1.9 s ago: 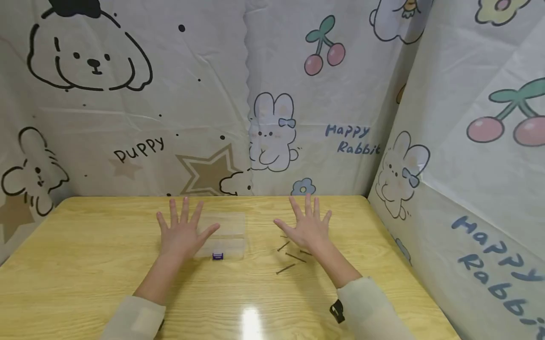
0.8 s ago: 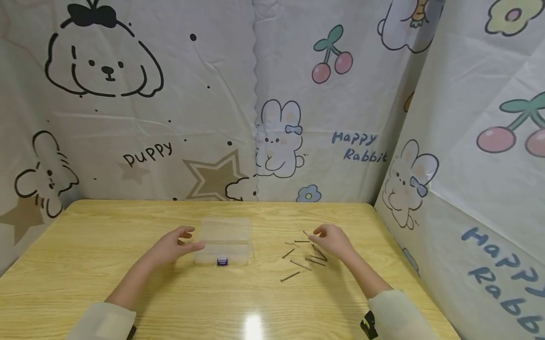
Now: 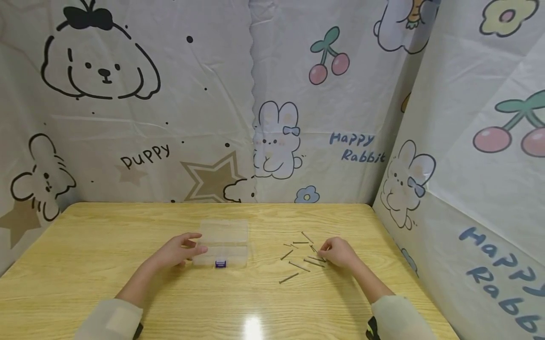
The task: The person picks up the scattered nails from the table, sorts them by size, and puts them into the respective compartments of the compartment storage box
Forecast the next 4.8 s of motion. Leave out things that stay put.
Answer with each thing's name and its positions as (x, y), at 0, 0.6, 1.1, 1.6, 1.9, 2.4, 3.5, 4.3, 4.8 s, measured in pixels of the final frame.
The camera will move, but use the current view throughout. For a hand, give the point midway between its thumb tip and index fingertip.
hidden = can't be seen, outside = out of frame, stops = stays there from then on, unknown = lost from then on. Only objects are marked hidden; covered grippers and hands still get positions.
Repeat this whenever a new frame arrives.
long metal nail: (316, 251) (316, 251) (315, 252) (316, 251) (315, 250) (315, 249) (299, 244) (269, 244) (249, 243)
right hand: (318, 251) (318, 252) (318, 253) (318, 251) (318, 250) (317, 248) (300, 242) (273, 242) (255, 243)

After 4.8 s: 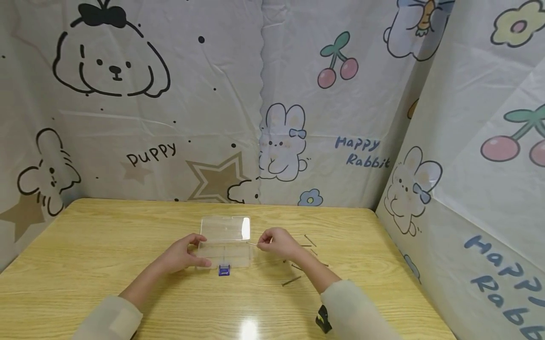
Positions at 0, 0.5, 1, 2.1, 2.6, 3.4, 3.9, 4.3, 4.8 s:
long metal nail: (253, 245) (229, 250) (214, 255) (208, 259) stops
right hand: (259, 245) (236, 249) (222, 254) (216, 258) (216, 256) (249, 240) (277, 234) (299, 232) (311, 238)

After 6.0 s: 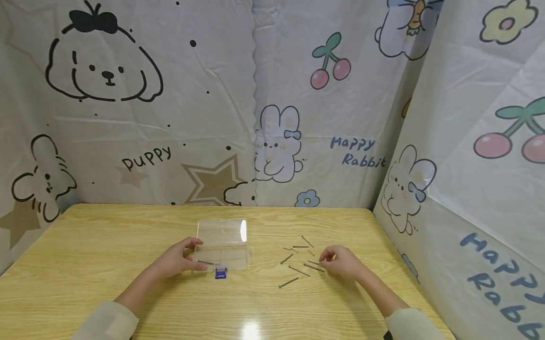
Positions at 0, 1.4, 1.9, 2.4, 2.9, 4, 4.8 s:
long metal nail: (314, 267) (314, 267) (312, 259) (298, 257) (280, 255) (248, 254) (229, 254)
right hand: (318, 260) (322, 268) (320, 260) (307, 258) (290, 257) (260, 256) (242, 255)

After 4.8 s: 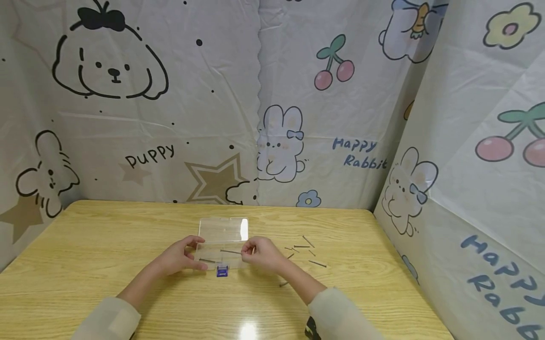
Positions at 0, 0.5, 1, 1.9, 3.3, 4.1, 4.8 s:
long metal nail: (231, 252) (219, 252) (211, 253) (210, 256) (208, 260) stops
right hand: (244, 253) (232, 253) (224, 256) (222, 256) (253, 252) (283, 260) (303, 268)

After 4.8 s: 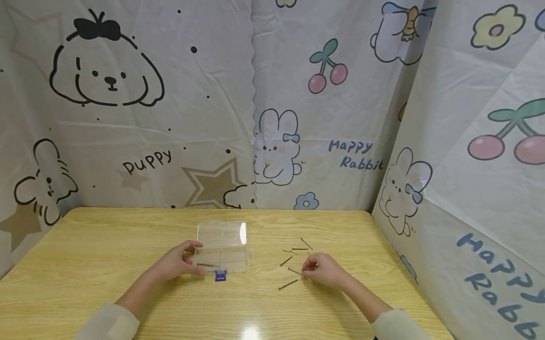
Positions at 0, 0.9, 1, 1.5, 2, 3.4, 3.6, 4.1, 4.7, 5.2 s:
long metal nail: (298, 273) (297, 272) (297, 272) (291, 267) (279, 265) (243, 260) (238, 261) (229, 261) (217, 260) (209, 261)
right hand: (301, 270) (303, 272) (303, 271) (297, 267) (287, 266) (254, 260) (249, 260) (241, 261) (230, 260) (223, 261)

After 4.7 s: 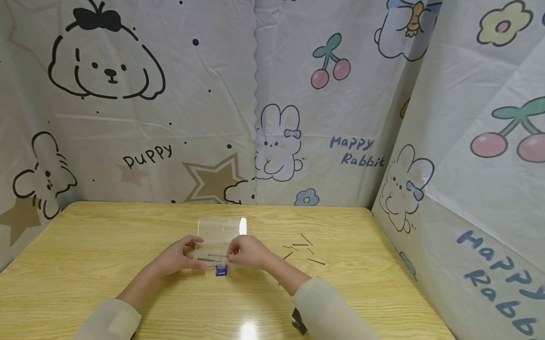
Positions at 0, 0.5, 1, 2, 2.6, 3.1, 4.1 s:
long metal nail: (218, 255) (210, 256) (207, 256) (207, 255) (208, 259) stops
right hand: (231, 255) (224, 257) (220, 257) (219, 256) (220, 253) (235, 251) (272, 261)

